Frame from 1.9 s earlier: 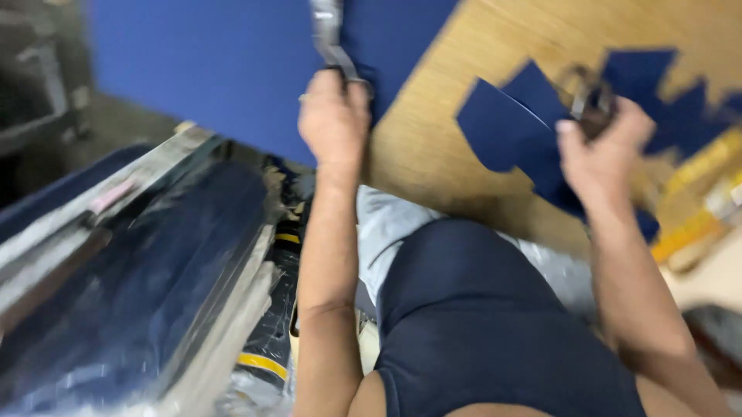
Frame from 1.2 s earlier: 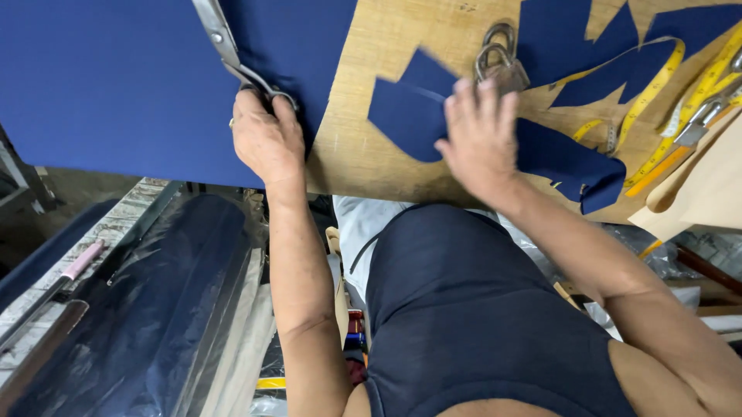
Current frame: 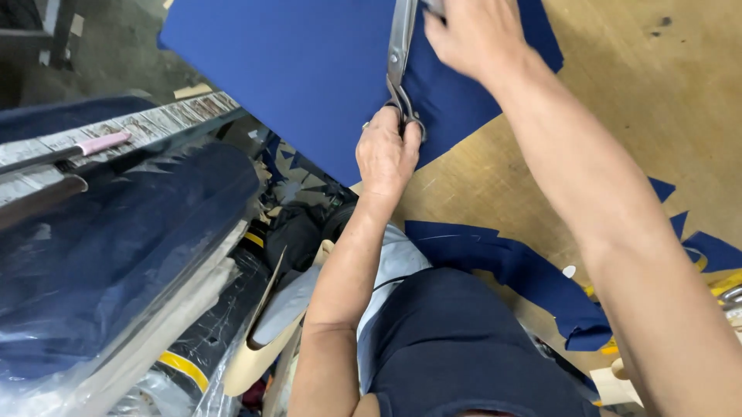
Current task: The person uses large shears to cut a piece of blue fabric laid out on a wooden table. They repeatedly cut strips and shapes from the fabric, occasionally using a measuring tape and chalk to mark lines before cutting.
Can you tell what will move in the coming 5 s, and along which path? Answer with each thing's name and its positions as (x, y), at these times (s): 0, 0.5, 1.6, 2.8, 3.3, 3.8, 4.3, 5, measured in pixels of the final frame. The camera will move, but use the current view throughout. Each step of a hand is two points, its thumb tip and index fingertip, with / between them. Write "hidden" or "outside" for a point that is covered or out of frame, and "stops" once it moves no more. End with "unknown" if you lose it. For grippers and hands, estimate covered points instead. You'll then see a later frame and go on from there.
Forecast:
large metal tailor's shears: (397, 67) (406, 126) (457, 208) (454, 184) (443, 168) (424, 180) (351, 158) (353, 131)
large blue fabric sheet: (319, 64) (319, 64) (378, 150) (399, 138) stops
left hand: (409, 123)/(399, 132) (421, 186)/(410, 192) (476, 260)/(468, 245) (491, 224)/(493, 217) (478, 211)/(480, 202) (453, 226)/(452, 222) (327, 213)/(331, 205) (312, 176)/(314, 178)

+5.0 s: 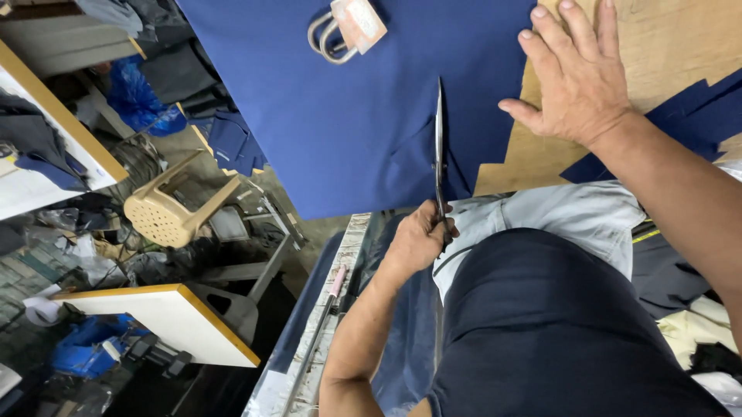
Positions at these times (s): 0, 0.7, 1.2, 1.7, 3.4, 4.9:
large metal tailor's shears: (441, 162) (434, 117) (436, 75) (438, 24) (487, 93) (527, 135)
left hand: (444, 224)/(448, 222) (441, 184)/(447, 174) (445, 149)/(450, 140) (444, 108)/(453, 102) (508, 166)/(506, 153) (505, 214)/(492, 201)
right hand: (497, 101)/(526, 34) (494, 103)/(522, 37) (492, 98)/(525, 32) (490, 94)/(524, 30) outside unknown

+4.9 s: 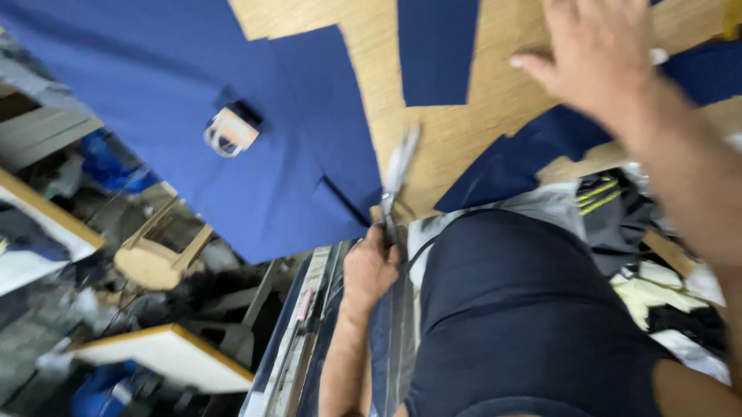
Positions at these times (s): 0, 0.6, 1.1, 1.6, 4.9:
large metal tailor's shears: (392, 188) (331, 118) (352, 118) (352, 125) (400, 142)
left hand: (391, 249)/(381, 239) (363, 169)/(347, 170) (407, 166)/(395, 159) (479, 177)/(471, 163) (418, 198)/(421, 183)

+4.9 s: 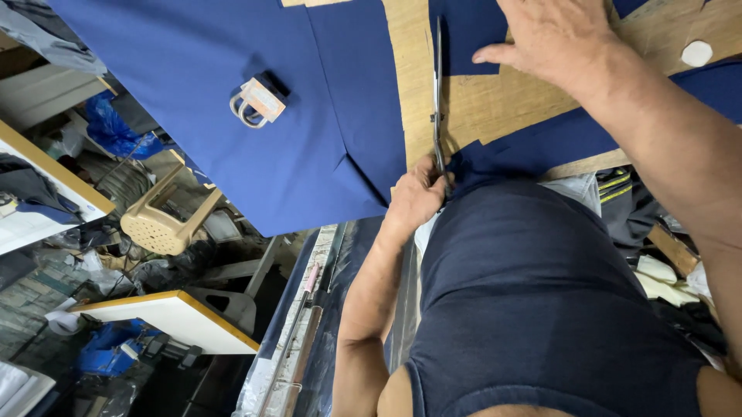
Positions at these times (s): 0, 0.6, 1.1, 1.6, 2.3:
large metal tailor's shears: (437, 118) (438, 104) (438, 89) (437, 73) (437, 54)
left hand: (447, 177)/(450, 162) (447, 167)/(452, 146) (446, 154)/(456, 146) (440, 146)/(455, 134) (450, 126)/(457, 113)

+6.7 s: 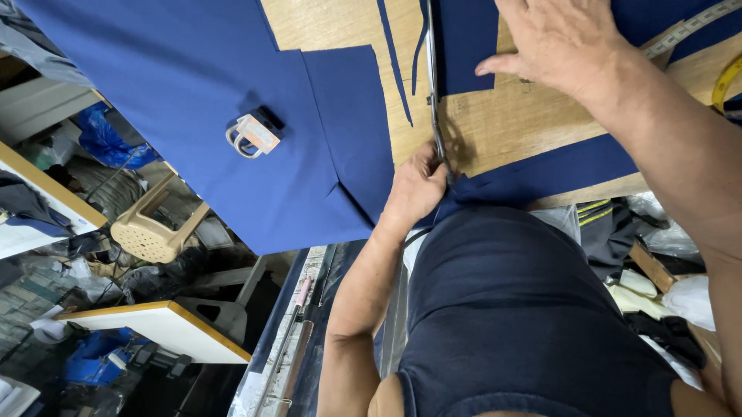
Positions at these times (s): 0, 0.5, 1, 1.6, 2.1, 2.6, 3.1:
large metal tailor's shears: (432, 100) (429, 84) (427, 67) (425, 49) (348, 54) (414, 56) (442, 47)
yellow measuring tape: (690, 29) (690, 29) (690, 29) (690, 29) (659, 57) (630, 84) (603, 110)
left hand: (448, 162)/(458, 145) (441, 155)/(455, 147) (440, 137)/(457, 127) (443, 120)/(453, 107) (373, 121)/(366, 125) (421, 117)/(409, 100) (469, 77)/(480, 54)

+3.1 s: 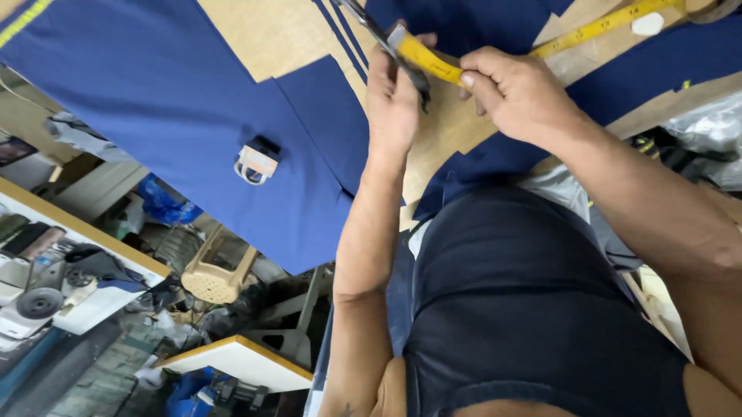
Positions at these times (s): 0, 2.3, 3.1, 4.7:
large metal tailor's shears: (377, 35) (362, 88) (360, 77) (301, 47)
rectangular blue fabric piece: (475, 23) (475, 23) (446, 11) (453, 6)
yellow measuring tape: (556, 44) hidden outside outside
left hand: (411, 55)/(418, 29) (355, 155)/(340, 160) (348, 139)/(365, 133) (341, 117)/(331, 105)
right hand: (469, 75)/(459, 73) outside (418, 43)/outside (633, 7)/outside

